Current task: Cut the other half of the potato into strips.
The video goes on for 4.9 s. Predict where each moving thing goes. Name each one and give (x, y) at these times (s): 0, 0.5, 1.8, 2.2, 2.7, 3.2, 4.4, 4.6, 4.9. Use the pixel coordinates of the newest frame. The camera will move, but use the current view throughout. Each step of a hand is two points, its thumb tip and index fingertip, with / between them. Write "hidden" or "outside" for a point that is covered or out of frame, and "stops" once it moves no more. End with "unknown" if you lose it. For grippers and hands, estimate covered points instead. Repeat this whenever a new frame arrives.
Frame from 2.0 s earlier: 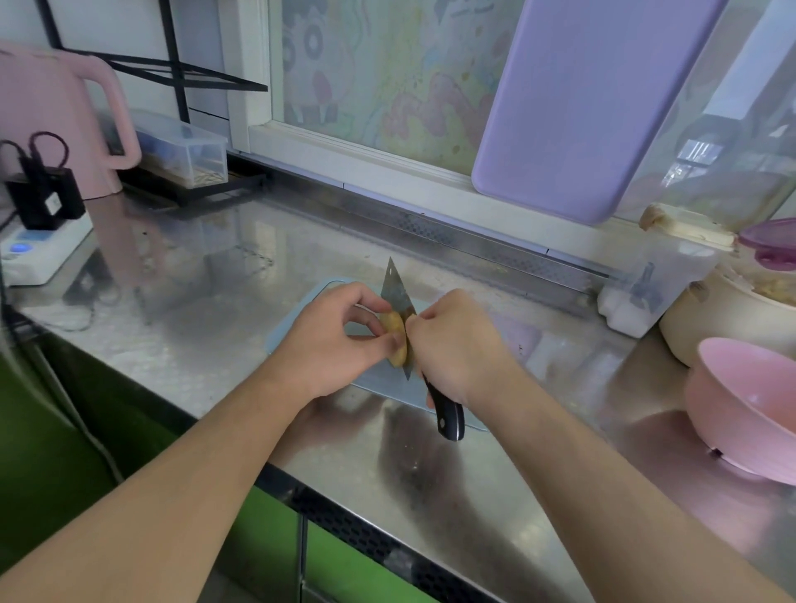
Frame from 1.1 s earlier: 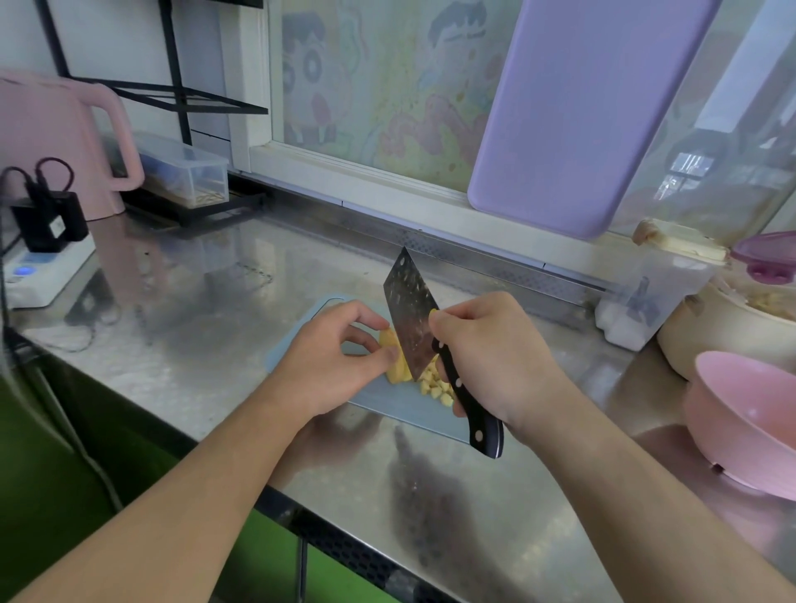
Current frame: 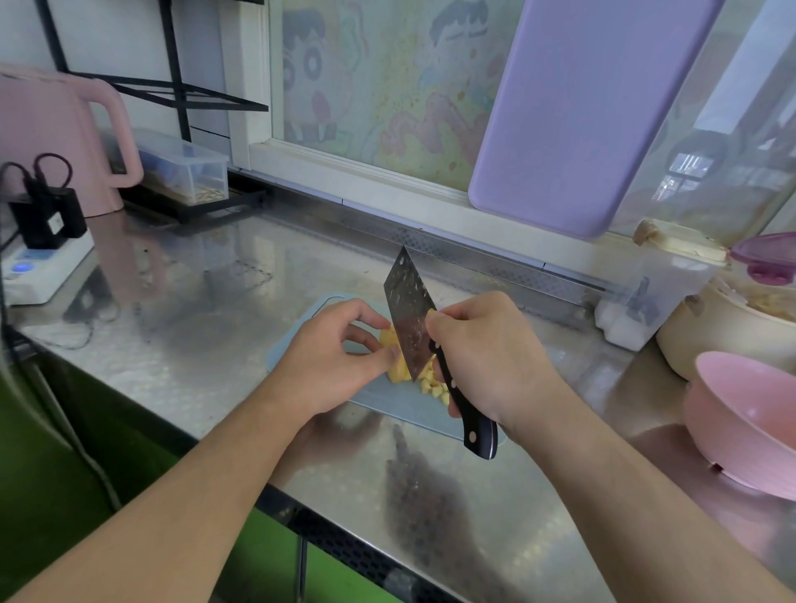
cleaver with black handle: (429, 344) (428, 346) (426, 364) (423, 352) (417, 350) (410, 356) (483, 344) stops
left hand: (397, 350)/(389, 333) (398, 338)/(388, 332) (396, 335)/(388, 335) (398, 338)/(388, 335) (396, 345)/(389, 337) (404, 351)/(396, 335) (418, 381)/(426, 337) (413, 380)/(420, 337) (409, 380)/(414, 338)
right hand: (442, 325)/(444, 365) (440, 329)/(443, 366) (425, 327)/(428, 356) (423, 324)/(426, 343) (418, 323)/(424, 338) (419, 345)/(420, 354) (492, 329)/(500, 365) stops

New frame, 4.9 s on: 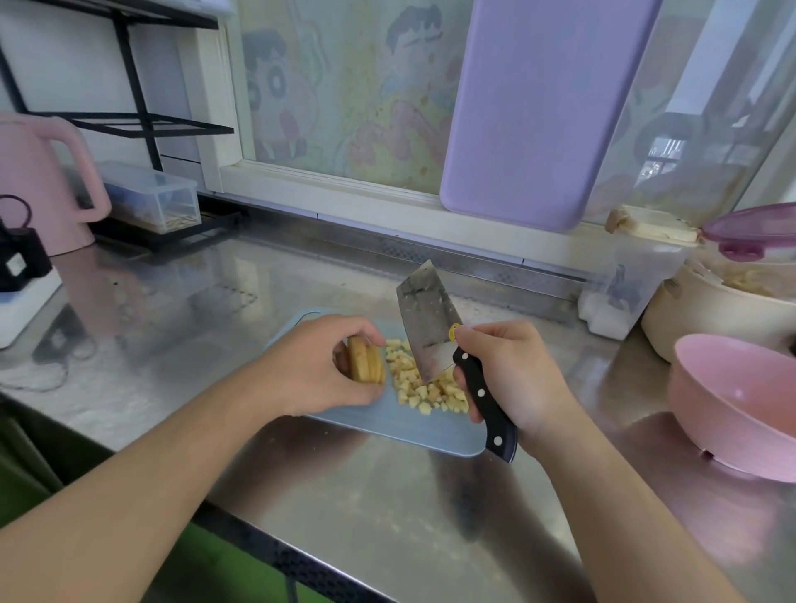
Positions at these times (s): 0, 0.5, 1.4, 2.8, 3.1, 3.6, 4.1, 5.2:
cleaver with black handle: (449, 351) (430, 361) (421, 364) (427, 366) (428, 364) (421, 375) (409, 385) (396, 376)
potato half: (363, 361) (326, 368) (318, 370) (358, 378) (360, 383) stops
left hand: (383, 392)/(385, 348) (342, 394)/(329, 355) (332, 396)/(338, 344) (380, 393)/(382, 366) (375, 396)/(383, 376) (362, 398)/(369, 367) (365, 386)/(365, 369) (359, 377)/(367, 378)
right hand: (458, 335)/(470, 371) (440, 338)/(456, 384) (430, 344)/(442, 390) (435, 343)/(447, 389) (437, 343)/(449, 389) (430, 354)/(439, 397) (416, 362)/(426, 405) (400, 357)/(410, 385)

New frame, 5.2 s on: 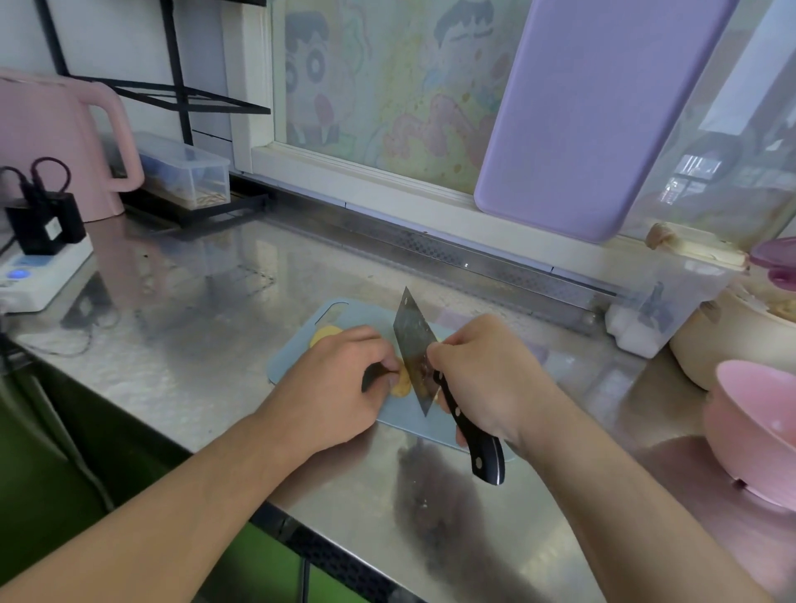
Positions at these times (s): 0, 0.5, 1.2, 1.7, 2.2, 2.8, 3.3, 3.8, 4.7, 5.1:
cleaver with black handle: (435, 377) (433, 387) (441, 370) (437, 369) (426, 385) (430, 373) (436, 367) (423, 380) (423, 371) (425, 363)
right hand: (440, 357)/(449, 386) (440, 366)/(439, 394) (444, 364)/(438, 388) (438, 357)/(442, 389) (431, 359)/(431, 383) (431, 370)/(429, 383) (439, 363)/(440, 387) (436, 360)/(439, 376) (427, 369)/(423, 392) (431, 361)/(426, 383)

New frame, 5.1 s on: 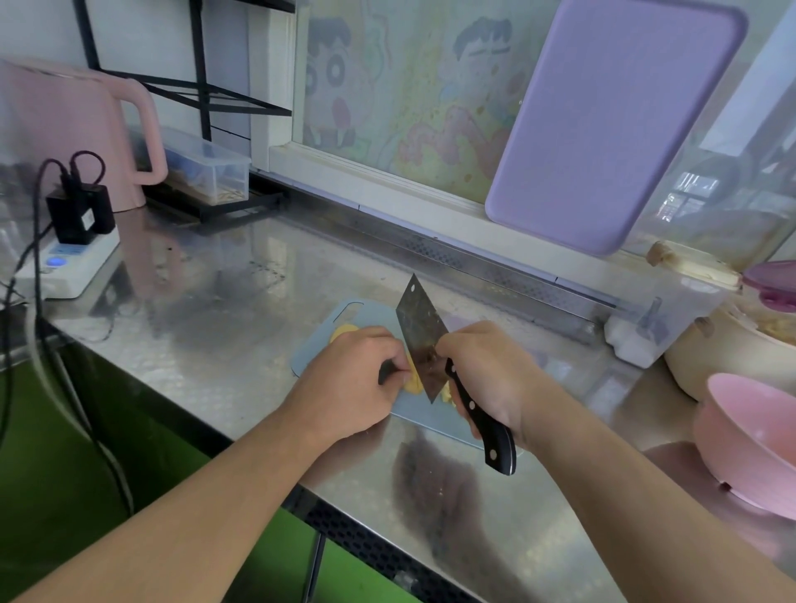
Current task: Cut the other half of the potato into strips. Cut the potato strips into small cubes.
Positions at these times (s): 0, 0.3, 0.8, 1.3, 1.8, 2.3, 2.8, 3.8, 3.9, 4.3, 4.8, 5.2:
cleaver with black handle: (444, 363) (437, 371) (431, 389) (442, 370) (436, 370) (428, 374) (421, 376) (453, 364) (465, 357) (491, 359) (489, 366) (483, 368)
left hand: (406, 370)/(407, 378) (402, 369)/(407, 375) (398, 371)/(406, 377) (402, 372)/(405, 377) (401, 373)/(402, 378) (397, 373)/(402, 381) (394, 378)/(400, 385) (400, 376)/(400, 378) (397, 373)/(401, 373) (376, 367)/(430, 358) (401, 376)/(422, 369) (407, 367)/(416, 357)
right hand: (449, 361)/(445, 381) (443, 361)/(445, 381) (434, 370)/(436, 390) (449, 359)/(449, 381) (444, 366)/(440, 389) (432, 360)/(437, 375) (417, 356)/(423, 374) (452, 361)/(455, 395) (463, 350)/(472, 381) (489, 352)/(502, 381) (487, 363)/(499, 388) (485, 371)/(498, 392)

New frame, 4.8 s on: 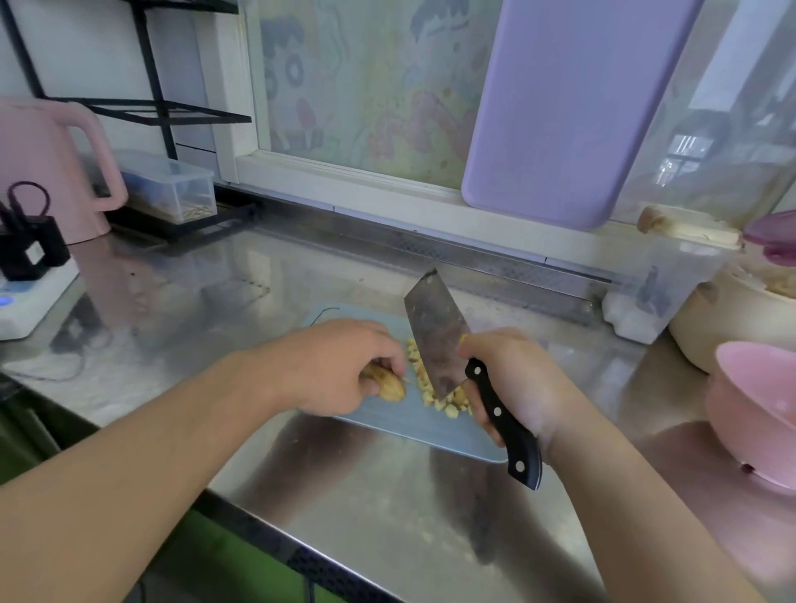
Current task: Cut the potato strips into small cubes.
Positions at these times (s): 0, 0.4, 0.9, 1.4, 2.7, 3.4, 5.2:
cleaver with black handle: (464, 364) (456, 368) (467, 363) (463, 365) (440, 379) (431, 387) (429, 371)
potato half: (384, 382) (385, 370) (389, 364) (385, 365) (377, 373) (378, 371) (386, 371)
left hand: (378, 383)/(400, 373) (383, 372)/(392, 361) (384, 363)/(405, 338) (389, 375)/(404, 353) (369, 383)/(384, 354) (369, 375)/(382, 359) (382, 368)/(383, 372)
right hand: (463, 360)/(475, 388) (461, 369)/(473, 392) (470, 362)/(479, 391) (464, 361)/(475, 388) (447, 373)/(460, 396) (437, 371)/(446, 391) (429, 352)/(428, 381)

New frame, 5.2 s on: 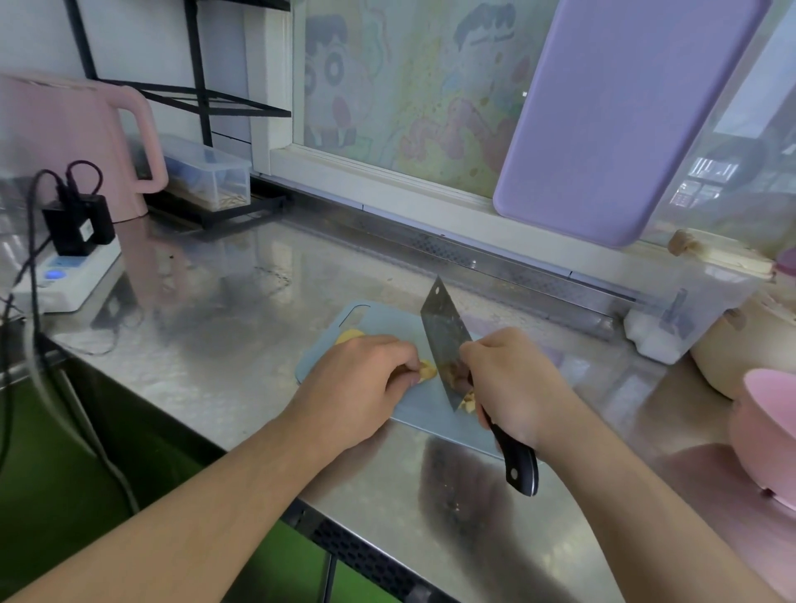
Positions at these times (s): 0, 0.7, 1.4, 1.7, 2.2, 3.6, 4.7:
cleaver with black handle: (466, 374) (450, 384) (445, 380) (451, 368) (438, 377) (444, 372) (435, 381)
potato half: (422, 370) (421, 370) (420, 370) (420, 371) (418, 369) (413, 373) (405, 377)
left hand: (419, 368)/(418, 372) (414, 369)/(414, 372) (412, 370)/(416, 373) (415, 369)/(414, 371) (410, 370)/(415, 377) (404, 369)/(406, 375) (392, 373)/(403, 379)
right hand: (469, 356)/(464, 384) (460, 388)/(462, 388) (454, 381)/(455, 383) (461, 349)/(455, 373) (451, 379)/(453, 392) (455, 353)/(454, 377) (444, 377)/(445, 395)

